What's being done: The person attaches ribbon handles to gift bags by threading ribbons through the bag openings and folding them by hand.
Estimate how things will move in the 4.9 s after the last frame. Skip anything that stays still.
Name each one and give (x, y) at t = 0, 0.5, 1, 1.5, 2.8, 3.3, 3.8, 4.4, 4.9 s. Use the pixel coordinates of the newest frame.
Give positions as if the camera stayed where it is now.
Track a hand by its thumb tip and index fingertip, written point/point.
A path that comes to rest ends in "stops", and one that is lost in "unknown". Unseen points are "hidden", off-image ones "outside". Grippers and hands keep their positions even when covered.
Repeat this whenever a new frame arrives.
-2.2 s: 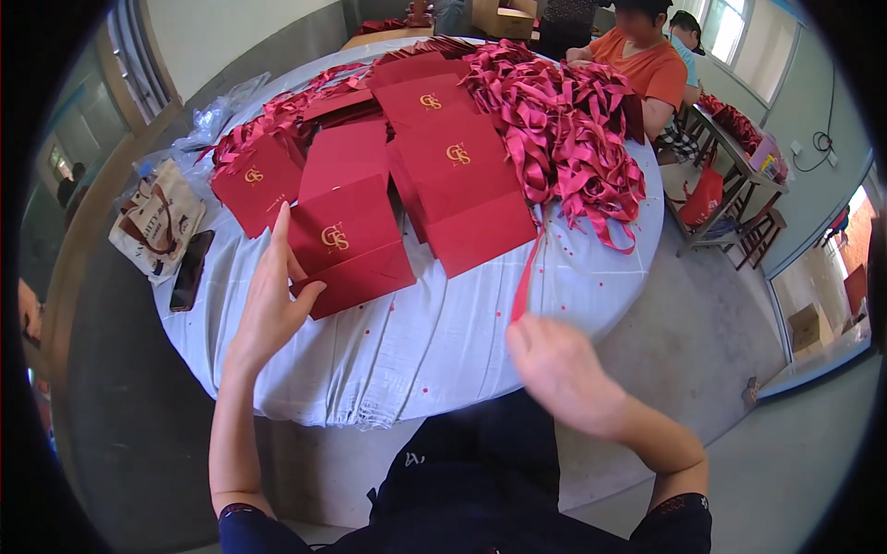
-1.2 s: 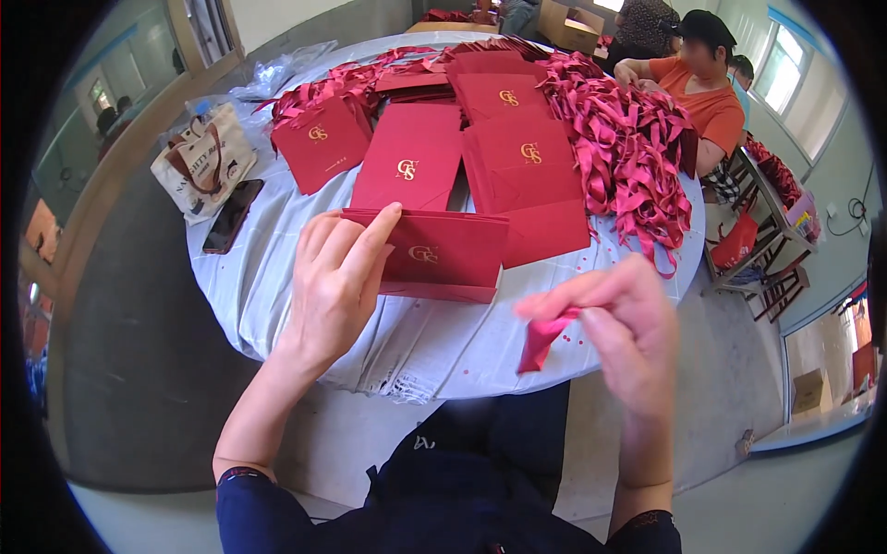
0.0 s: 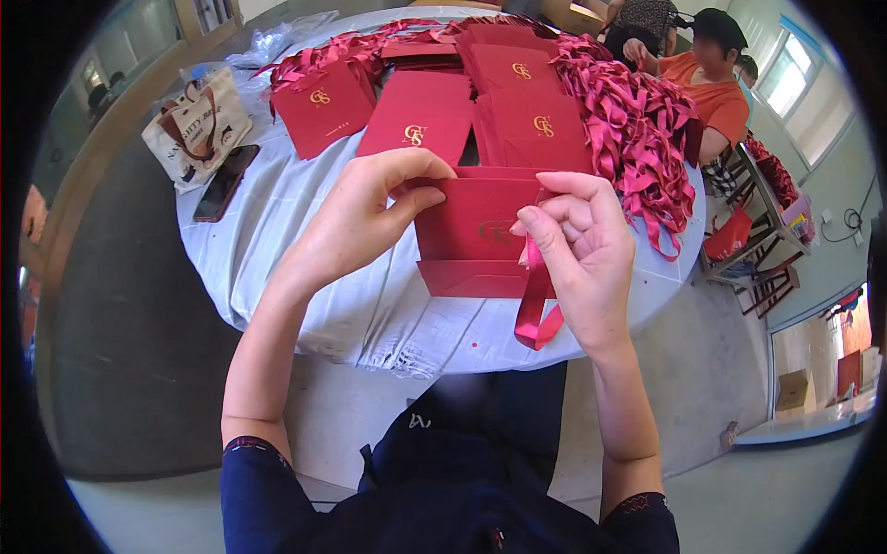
red paper gift bag with gold logo: (482, 233) (530, 245) (527, 237) (563, 218) (554, 272) (571, 271) (586, 258) (524, 252) (547, 224)
pink satin ribbon: (535, 307) (559, 338) (541, 329) (559, 339) (568, 320) (563, 313) (555, 197) (528, 230) (533, 279)
left hand: (436, 199)/(446, 183) (492, 207)/(506, 194) (494, 220)/(511, 198) (523, 251)/(553, 227) (524, 253)/(547, 218) (525, 250)/(546, 234) (536, 268)/(565, 246) (503, 225)/(513, 200) (495, 196)/(510, 181)
right hand: (527, 216)/(544, 179) (542, 237)/(547, 223) (526, 234)/(532, 230) (546, 248)/(555, 249) (558, 242)/(561, 232) (551, 228)/(549, 231) (561, 110)/(553, 122) (560, 207)/(577, 207) (550, 310)/(548, 298)

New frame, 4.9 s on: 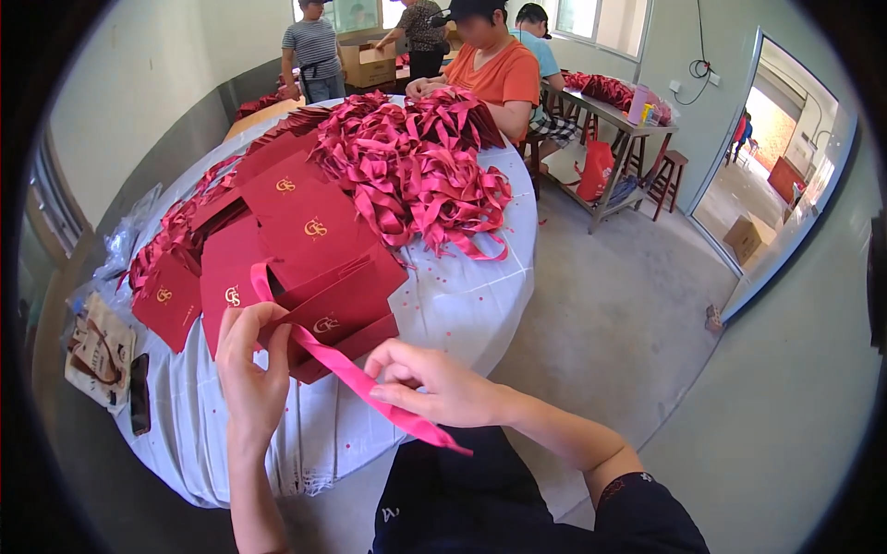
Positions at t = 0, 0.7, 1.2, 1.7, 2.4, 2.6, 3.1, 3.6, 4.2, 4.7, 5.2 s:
red paper gift bag with gold logo: (333, 325) (349, 314) (343, 312) (333, 317) (342, 318) (347, 316) (357, 310) (358, 315) (355, 319) (358, 317) (350, 324)
pink satin ribbon: (349, 374) (392, 363) (384, 334) (349, 383) (373, 376) (378, 378) (386, 365) (385, 360) (384, 364) (379, 374) (378, 364)
left hand: (282, 330)/(281, 315) (332, 300)/(328, 286) (323, 294)/(321, 277) (312, 296)/(311, 279) (328, 312)/(329, 296) (337, 318)/(340, 301) (343, 317)/(347, 301) (343, 315)/(347, 298) (343, 311)/(343, 293) (341, 317)/(340, 305) (343, 314)/(333, 287)
right hand: (377, 391)/(374, 381) (458, 386)/(452, 380) (499, 339)/(471, 320) (374, 317)/(363, 308) (358, 310)/(359, 313) (364, 309)/(367, 315) (374, 307)/(380, 309) (373, 308)/(375, 311) (374, 306)/(376, 305) (372, 306)/(374, 296) (359, 278)/(360, 265)

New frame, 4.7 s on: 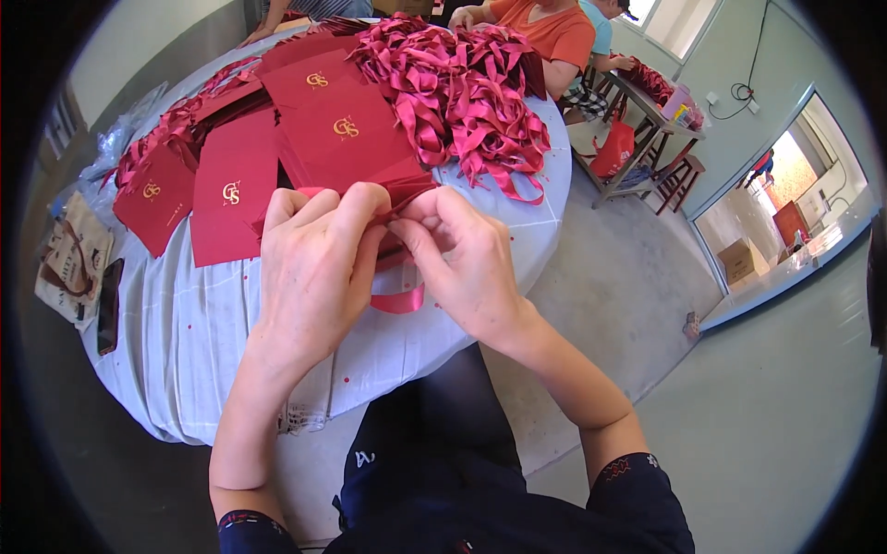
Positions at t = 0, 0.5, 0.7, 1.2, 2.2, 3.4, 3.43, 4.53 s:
red paper gift bag with gold logo: (388, 229) (381, 235) (389, 235) (385, 236) (386, 237) (377, 240) (380, 241) (389, 310)
pink satin ribbon: (398, 301) (405, 288) (407, 288) (400, 280) (408, 216) (388, 184) (391, 182) (377, 240)
left hand: (369, 226)/(375, 209) (371, 223)/(373, 186) (374, 223)/(376, 192) (370, 224)/(374, 203) (364, 236)/(373, 212) (368, 229)/(360, 239) (371, 228)/(358, 240) (334, 223)/(332, 198)
right hand: (405, 220)/(410, 209) (403, 182)/(406, 168) (400, 182)/(414, 175) (376, 184)/(385, 191) (445, 206)/(389, 175) (396, 162)/(386, 164) (395, 158)/(384, 162) (410, 192)/(405, 208)

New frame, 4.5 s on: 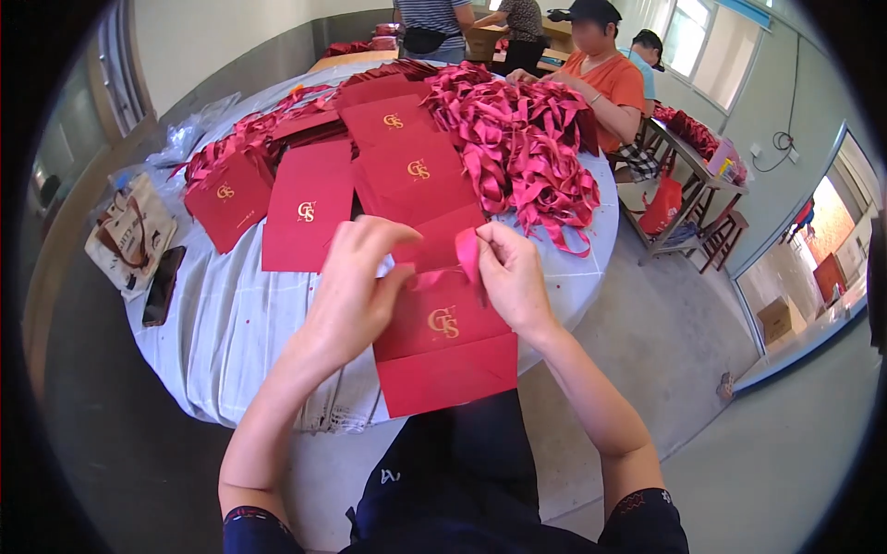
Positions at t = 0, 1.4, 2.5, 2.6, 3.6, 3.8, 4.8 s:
red paper gift bag with gold logo: (443, 337) (445, 365) (436, 323) (432, 315) (443, 352) (422, 380) (398, 327)
pink satin ribbon: (441, 274) (443, 310) (435, 285) (434, 281) (409, 318) (406, 303) (359, 242)
left hand: (408, 254)/(408, 232) (422, 279)/(409, 287) (402, 256)/(384, 259) (397, 252)/(379, 253) (427, 302)/(406, 304) (402, 278)/(397, 301) (367, 301)/(371, 279)
right hand: (473, 236)/(467, 249) (468, 290)/(459, 289) (505, 246)/(491, 260) (513, 237)/(496, 250) (465, 295)/(471, 283) (473, 277)/(459, 281) (432, 210)/(430, 197)

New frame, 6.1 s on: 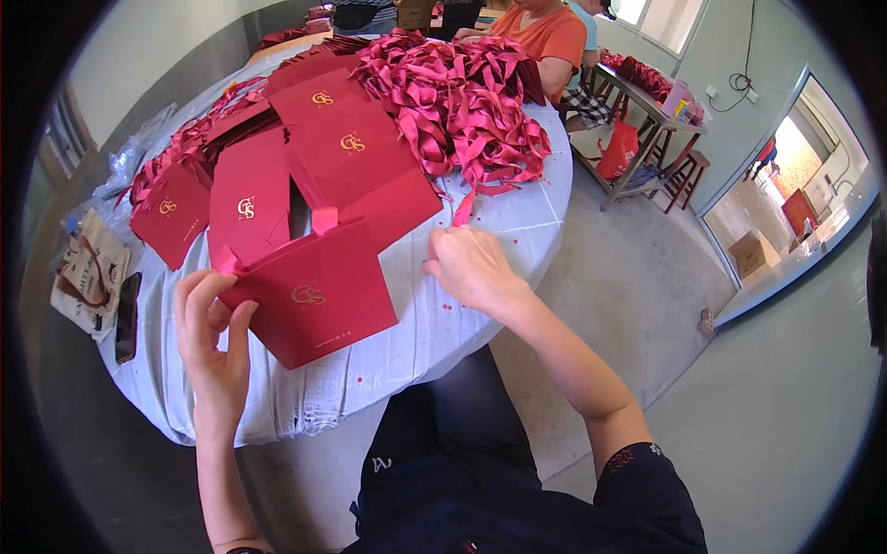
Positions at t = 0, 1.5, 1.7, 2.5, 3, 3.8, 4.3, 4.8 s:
red paper gift bag with gold logo: (313, 295) (297, 316) (293, 312) (325, 306) (326, 306) (324, 295) (327, 264) (351, 243)
pink satin ribbon: (323, 220) (326, 229) (324, 225) (335, 207) (341, 208) (330, 200) (379, 196) (374, 194)
pink satin ribbon: (463, 212) (426, 277) (428, 278) (432, 285) (433, 287) (441, 281) (442, 287) (442, 299)
left hand: (241, 304)/(228, 276) (245, 317)/(247, 301) (246, 314)/(244, 301) (269, 289)/(278, 276) (269, 282)/(281, 273) (301, 301)/(298, 277) (298, 284)/(295, 272) (300, 287)/(296, 283)
right hand: (424, 267)/(442, 259) (312, 299)/(296, 281) (311, 295)/(295, 275) (317, 274)/(314, 263) (319, 278)/(318, 273) (331, 281)/(337, 278) (328, 268)/(335, 268) (319, 278)/(331, 275)

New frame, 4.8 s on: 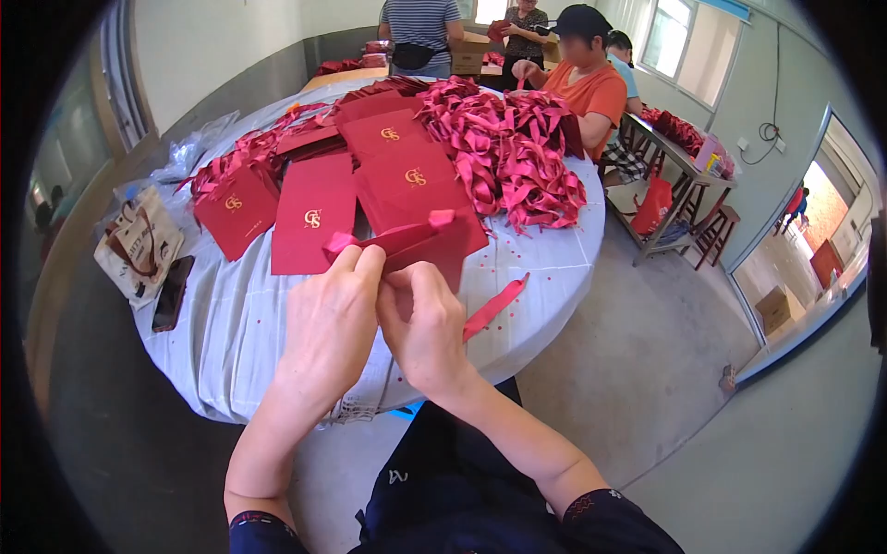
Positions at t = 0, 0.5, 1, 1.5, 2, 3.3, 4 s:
red paper gift bag with gold logo: (416, 256) (412, 263) (408, 268) (402, 292) (408, 288) (417, 260) (437, 266)
pink satin ribbon: (439, 219) (440, 221) (454, 225) (356, 245) (357, 245) (453, 209) (461, 221)
pink satin ribbon: (485, 313) (489, 308) (499, 302) (450, 331) (433, 334) (400, 281) (479, 302)
left hand: (366, 285)/(365, 281) (376, 294)/(383, 269) (370, 301)/(396, 266) (382, 286)/(379, 260) (381, 284)/(381, 261) (365, 270)/(376, 204) (407, 262)/(396, 249)
right hand: (383, 282)/(395, 280) (383, 282)/(389, 282) (398, 280)/(412, 268) (412, 285)/(414, 276) (402, 254)/(402, 255) (411, 284)/(424, 273) (531, 316)/(530, 307)

